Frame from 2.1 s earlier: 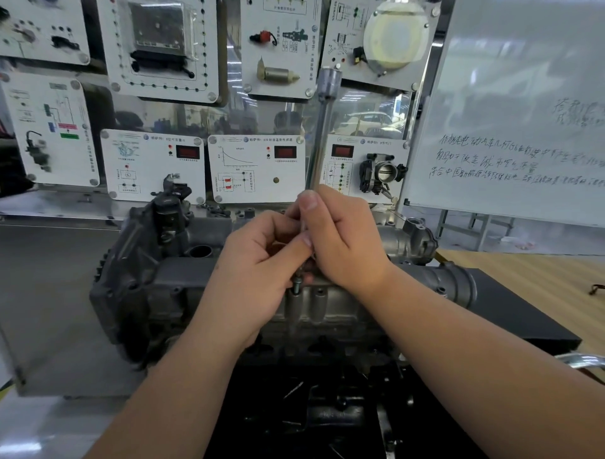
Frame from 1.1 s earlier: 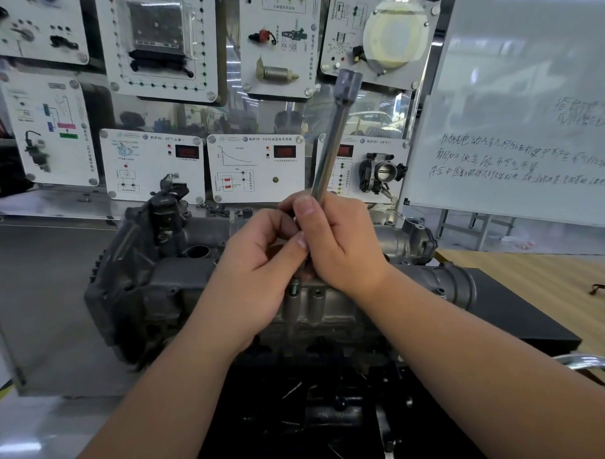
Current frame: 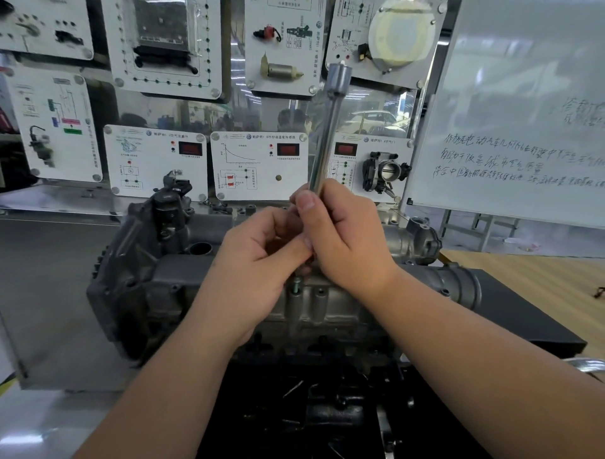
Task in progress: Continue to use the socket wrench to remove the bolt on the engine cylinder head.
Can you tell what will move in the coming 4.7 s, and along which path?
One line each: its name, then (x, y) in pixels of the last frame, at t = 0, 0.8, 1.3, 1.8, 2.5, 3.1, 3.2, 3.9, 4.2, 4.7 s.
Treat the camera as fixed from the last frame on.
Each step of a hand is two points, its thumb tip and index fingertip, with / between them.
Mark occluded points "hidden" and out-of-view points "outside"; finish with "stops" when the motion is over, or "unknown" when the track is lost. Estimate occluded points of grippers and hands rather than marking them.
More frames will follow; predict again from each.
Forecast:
long steel socket wrench extension: (319, 170) (319, 171) (309, 170) (311, 171) (315, 171) (317, 171) (315, 171) (304, 171) (292, 173) (239, 131)
left hand: (314, 234)/(317, 231) (309, 232)/(332, 226) (299, 230)/(323, 221) (294, 230)/(325, 217) (302, 234)/(323, 226) (312, 231)/(317, 229) (313, 231)/(316, 227) (312, 227)/(322, 223) (299, 220)/(313, 217) (265, 183)/(285, 181)
right hand: (309, 188)/(302, 209) (308, 190)/(282, 192) (310, 192)/(293, 205) (311, 191)/(295, 204) (311, 194)/(288, 210) (301, 198)/(281, 196) (301, 195)/(297, 209) (302, 196)/(299, 220) (297, 200)/(296, 231) (294, 267)/(289, 274)

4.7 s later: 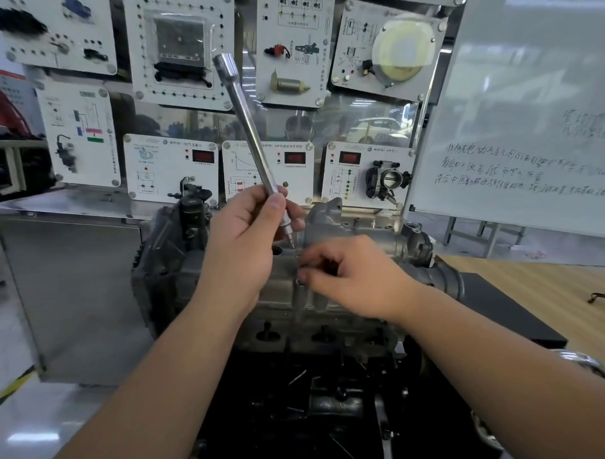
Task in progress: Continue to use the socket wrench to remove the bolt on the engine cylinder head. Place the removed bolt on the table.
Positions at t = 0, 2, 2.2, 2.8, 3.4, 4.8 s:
long steel socket wrench extension: (257, 151) hidden hidden hidden hidden (368, 199)

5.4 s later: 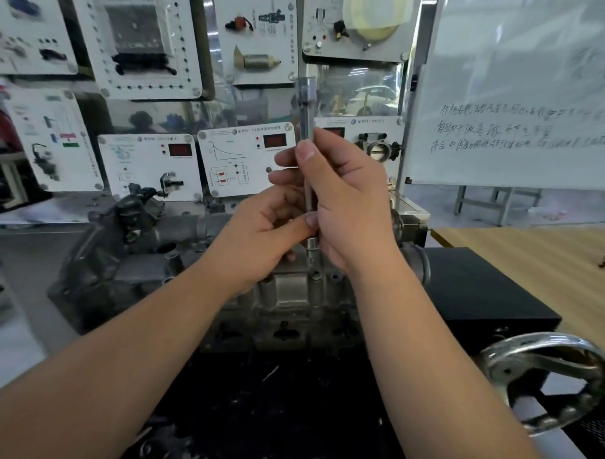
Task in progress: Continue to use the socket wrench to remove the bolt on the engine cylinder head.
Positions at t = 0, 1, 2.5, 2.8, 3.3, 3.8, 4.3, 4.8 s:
long steel socket wrench extension: (309, 174) (317, 179) (317, 183) (317, 176) (322, 182) (332, 182) (320, 180) (312, 174)
left hand: (318, 213)/(321, 211) (329, 239)/(319, 226) (314, 66)/(356, 101) (320, 84)/(336, 110) (322, 91)/(346, 114) (337, 145)/(361, 161) (310, 81)/(346, 99) (358, 87)/(319, 119)
right hand: (301, 148)/(286, 152) (308, 153)/(293, 162) (303, 234)/(308, 245) (309, 234)/(303, 242) (308, 238)/(306, 232) (307, 238)/(319, 252) (313, 236)/(300, 251) (305, 241)/(302, 241)

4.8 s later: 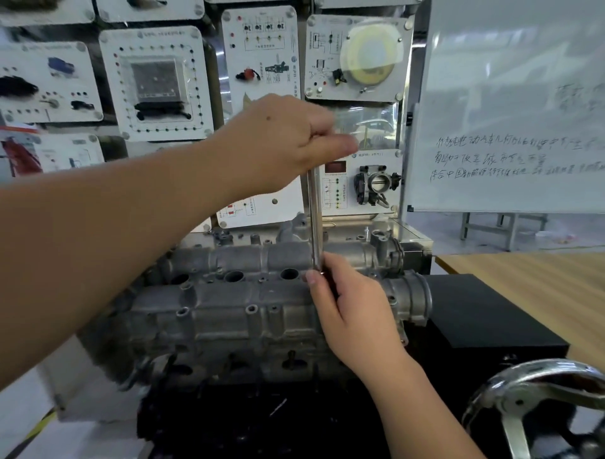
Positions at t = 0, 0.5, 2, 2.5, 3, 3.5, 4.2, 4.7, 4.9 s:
long steel socket wrench extension: (315, 210) (325, 212) (320, 214) (318, 215) (316, 211) (318, 212) (324, 211) (317, 211) (327, 210)
left hand: (353, 137)/(320, 162) (344, 140)/(337, 147) (317, 144)/(338, 132) (321, 203)/(338, 217) (319, 225)/(330, 227) (320, 224)/(341, 229) (318, 224)/(342, 225) (312, 218)/(338, 223) (323, 228)/(341, 235)
right hand: (310, 271)/(307, 271) (314, 272)/(306, 275) (314, 274)/(314, 250) (314, 270)/(310, 275) (312, 269)/(315, 262) (313, 272)/(317, 256) (315, 273)/(315, 265) (317, 269)/(309, 267) (311, 272)/(313, 275)

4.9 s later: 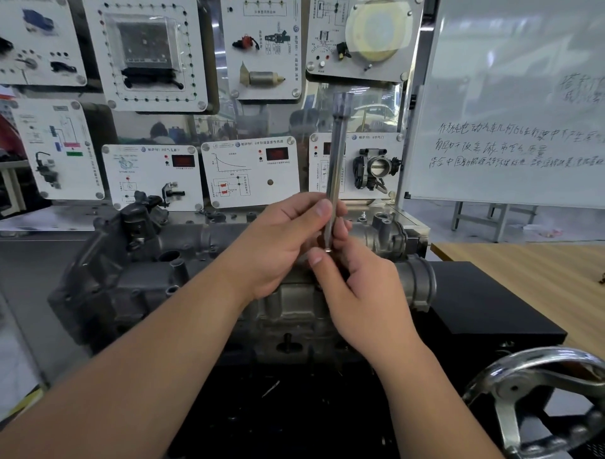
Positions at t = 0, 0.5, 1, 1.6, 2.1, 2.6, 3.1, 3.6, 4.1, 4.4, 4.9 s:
long steel socket wrench extension: (334, 185) (327, 184) (321, 183) (334, 184) (337, 184) (329, 184) (328, 182) (327, 183) (334, 183) (328, 182) (322, 181)
left hand: (329, 205)/(349, 212) (323, 200)/(349, 208) (319, 199)/(349, 201) (323, 207)/(353, 203) (328, 213)/(353, 211) (326, 209)/(353, 205) (318, 203)/(350, 199) (319, 210)/(347, 200) (322, 209)/(347, 205) (325, 218)/(337, 220) (323, 214)/(338, 214)
right hand: (314, 251)/(315, 255) (318, 250)/(312, 235) (318, 249)/(310, 247) (321, 247)/(313, 242) (319, 250)/(313, 246) (320, 249)/(312, 248) (324, 244)/(313, 240) (323, 247)/(314, 240) (317, 248)/(316, 261) (310, 249)/(322, 227) (307, 249)/(319, 226)

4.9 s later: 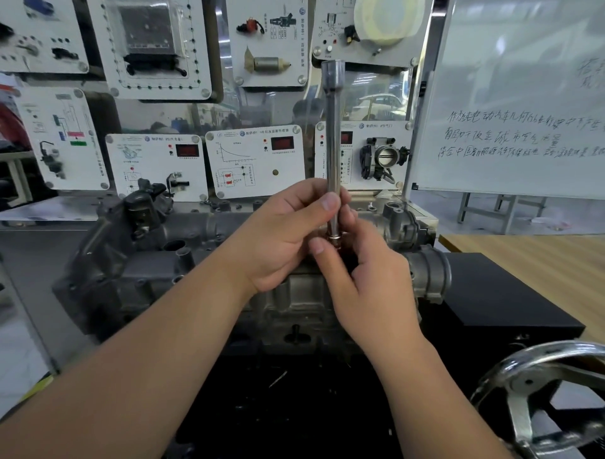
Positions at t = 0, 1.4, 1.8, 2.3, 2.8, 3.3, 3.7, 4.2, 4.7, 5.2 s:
left hand: (334, 200)/(350, 200) (332, 187)/(363, 180) (336, 204)/(348, 202) (336, 205)/(349, 200) (329, 190)/(358, 181) (351, 199)/(343, 202) (329, 188)/(356, 191) (331, 194)/(360, 179) (327, 192)/(357, 187) (330, 193)/(356, 191)
right hand: (318, 236)/(329, 214) (331, 232)/(319, 248) (329, 231)/(321, 221) (324, 231)/(321, 225) (334, 228)/(317, 231) (326, 231)/(321, 207) (333, 231)/(321, 215) (332, 229)/(321, 223) (330, 227)/(322, 246) (336, 230)/(324, 215)

